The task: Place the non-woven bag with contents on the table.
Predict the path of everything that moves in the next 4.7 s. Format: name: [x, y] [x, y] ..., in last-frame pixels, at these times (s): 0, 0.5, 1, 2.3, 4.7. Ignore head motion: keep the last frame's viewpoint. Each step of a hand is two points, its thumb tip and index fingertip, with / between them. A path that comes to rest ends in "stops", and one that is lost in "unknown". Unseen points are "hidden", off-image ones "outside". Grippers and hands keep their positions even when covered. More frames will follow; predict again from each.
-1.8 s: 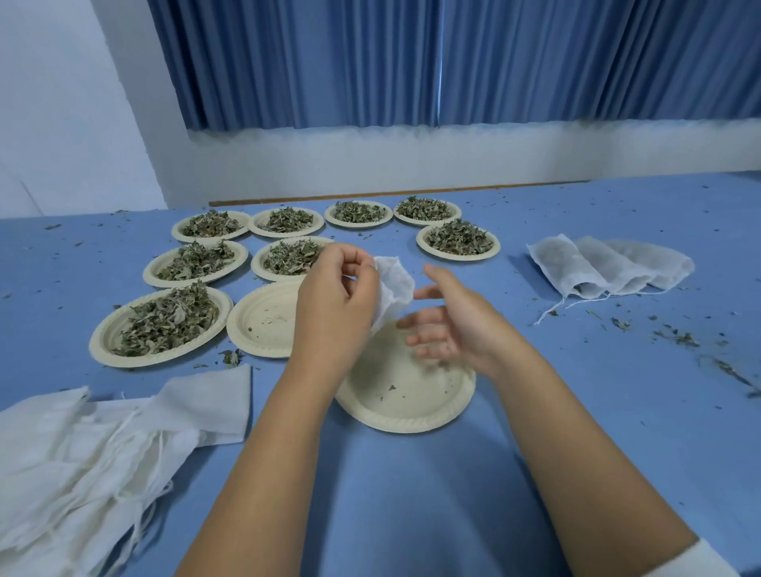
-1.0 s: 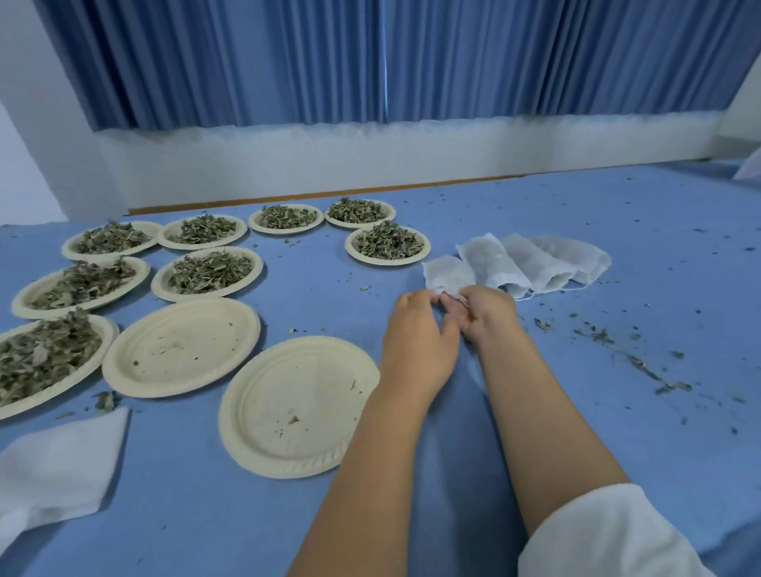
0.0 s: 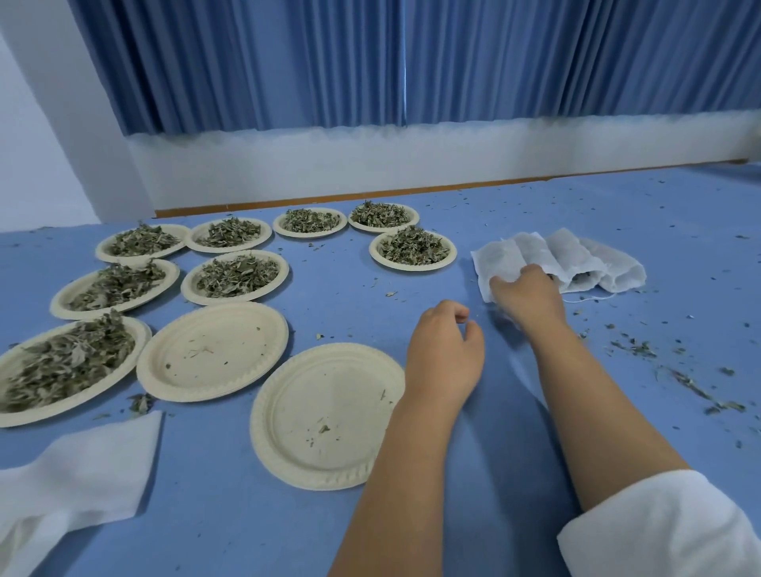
empty paper plate: [333, 414] [345, 418] [312, 377] [173, 357] [144, 364]
paper plate of dried herbs: [413, 250] [413, 250] [413, 250] [407, 248] [335, 395]
left hand: [466, 316]/[464, 308] [363, 332]/[366, 337] [258, 314]/[275, 304] [261, 328]/[266, 315] [248, 310]/[255, 316]
right hand: [501, 282]/[514, 278] [367, 338]/[382, 346] [351, 328]/[347, 324] [381, 284]/[397, 272] [265, 243]/[248, 240]

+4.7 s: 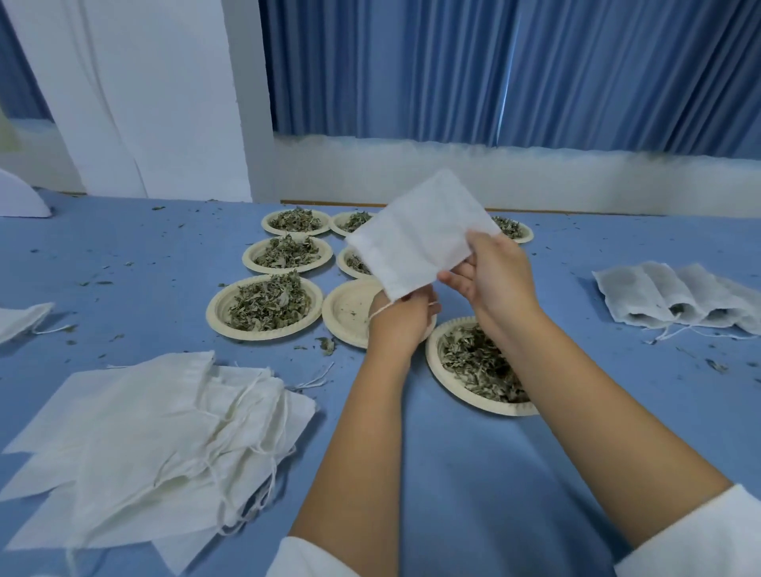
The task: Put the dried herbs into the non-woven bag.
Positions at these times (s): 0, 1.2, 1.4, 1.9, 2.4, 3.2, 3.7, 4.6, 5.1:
white non-woven drawstring bag: [422, 232] [425, 283] [434, 285] [454, 290] [456, 304] [437, 301] [444, 307] [453, 306] [470, 322]
clump of dried herbs: hidden hidden hidden hidden hidden hidden [492, 334] [510, 314] [498, 301]
left hand: [431, 284]/[439, 290] [426, 288]/[429, 297] [406, 294]/[395, 296] [441, 281]/[449, 277] [467, 283]/[464, 291] [421, 290]/[424, 283] [428, 294]/[433, 294] [440, 296]/[447, 298] [466, 306]/[477, 319]
right hand: [466, 231]/[454, 227] [436, 284]/[430, 305] [444, 281]/[438, 298] [447, 274]/[452, 297] [458, 250]/[452, 292] [467, 293]/[468, 304] [472, 345]/[470, 316] [493, 308]/[495, 294] [497, 282]/[500, 271]

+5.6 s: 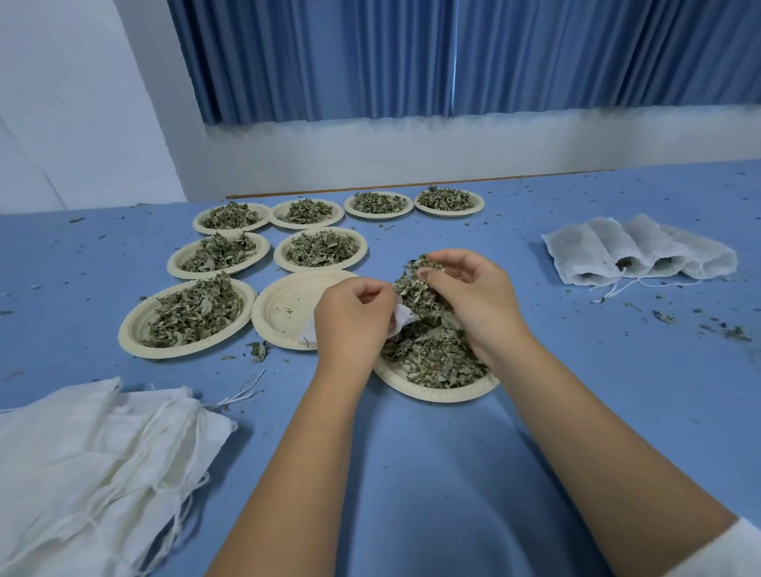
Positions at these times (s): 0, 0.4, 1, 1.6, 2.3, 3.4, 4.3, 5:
white non-woven drawstring bag: [398, 316] [394, 317] [316, 317] [319, 309] [347, 285] [408, 301] [395, 295] [401, 308]
clump of dried herbs: [420, 289] [411, 299] [411, 294] [413, 291] [416, 293] [421, 294] [403, 288] hidden
left hand: [389, 294]/[406, 286] [385, 283]/[396, 285] [397, 278]/[407, 278] [395, 285]/[399, 286] [395, 289]/[403, 294] [393, 284]/[401, 287] [376, 276]/[382, 277] [390, 282]/[397, 283]
right hand: [418, 270]/[428, 257] [404, 302]/[410, 291] [403, 298]/[408, 279] [402, 298]/[416, 287] [406, 305]/[426, 298] [405, 298]/[413, 296] [399, 309]/[412, 282] [406, 294]/[399, 291]

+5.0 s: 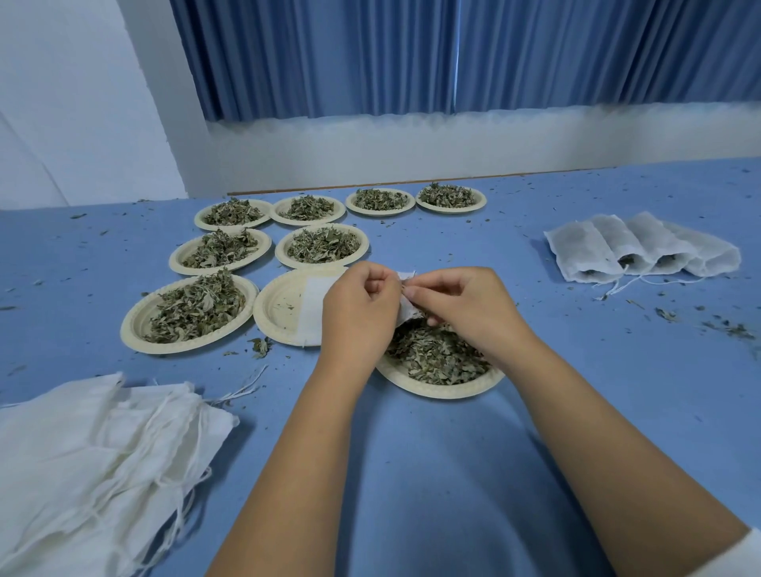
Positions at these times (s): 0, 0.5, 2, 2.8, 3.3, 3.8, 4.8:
white non-woven drawstring bag: [403, 305] [397, 302] [396, 293] [386, 288] [389, 289] [389, 289] [403, 308]
clump of dried herbs: hidden hidden hidden [436, 306] [444, 326] [454, 291] [435, 281]
left hand: [392, 278]/[398, 279] [383, 276]/[392, 278] [374, 265]/[382, 270] [360, 261]/[369, 263] [364, 264]/[372, 267] [366, 263]/[374, 266] [391, 273]/[399, 279]
right hand: [408, 290]/[401, 288] [418, 287]/[404, 280] [434, 273]/[423, 292] [412, 315]/[419, 307] [428, 343]/[438, 320] [436, 295]/[450, 300] [418, 278]/[420, 275]

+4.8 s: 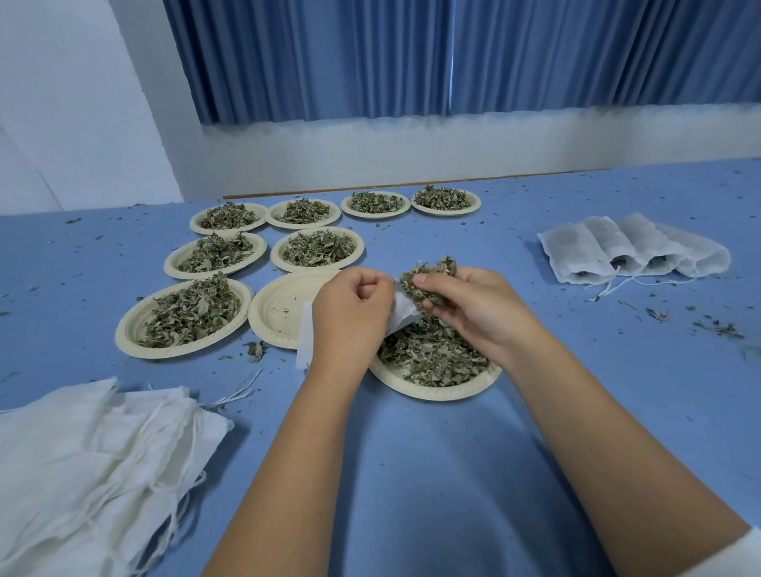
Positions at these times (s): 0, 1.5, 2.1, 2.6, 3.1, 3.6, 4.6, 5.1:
white non-woven drawstring bag: [397, 310] [314, 332] [316, 331] [407, 315] [397, 299] [405, 303] [385, 293] [386, 294]
clump of dried herbs: [428, 283] [419, 305] [415, 303] hidden hidden hidden hidden hidden
left hand: [385, 276]/[393, 282] [395, 295]/[405, 297] [399, 286]/[404, 292] [404, 290]/[410, 295] [376, 276]/[384, 280] [399, 287]/[407, 290] [356, 269]/[366, 271] [360, 269]/[367, 271]
right hand: [411, 281]/[413, 278] [412, 316]/[401, 308] [401, 300]/[411, 295] [405, 311]/[411, 315] [418, 288]/[422, 289] [410, 302]/[410, 301] [387, 343]/[389, 316] [382, 360]/[380, 332]

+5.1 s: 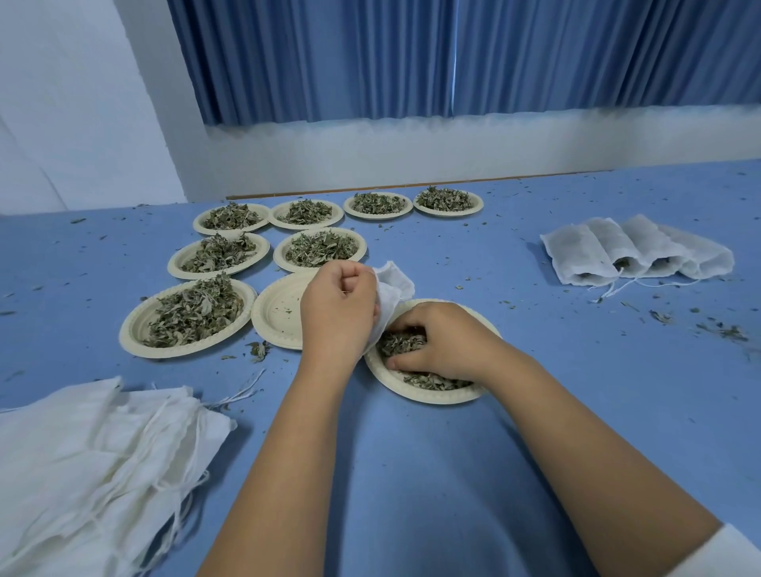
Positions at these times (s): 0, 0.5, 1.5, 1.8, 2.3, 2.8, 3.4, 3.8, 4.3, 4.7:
white non-woven drawstring bag: [389, 295] [384, 290] [399, 310] [396, 310] [396, 303] [329, 316] [399, 307] [408, 313] stops
clump of dried herbs: [403, 343] [420, 315] [425, 277] [418, 280] [412, 301] [424, 322] [417, 294] [418, 286] [417, 294] hidden
left hand: [363, 270]/[370, 272] [356, 265]/[365, 269] [382, 276]/[390, 282] [383, 275]/[391, 281] [380, 275]/[388, 276] [413, 296]/[419, 301] [399, 284]/[406, 287] [401, 281]/[407, 287] [391, 285]/[399, 288] [398, 285]/[404, 287]
right hand: [385, 361]/[382, 333] [406, 312]/[411, 299] [430, 262]/[428, 265] [421, 270]/[420, 266] [406, 291]/[401, 290] [413, 307]/[409, 313] [413, 290]/[417, 285] [410, 299]/[413, 296] [421, 293]/[411, 309] [410, 301]/[404, 303]

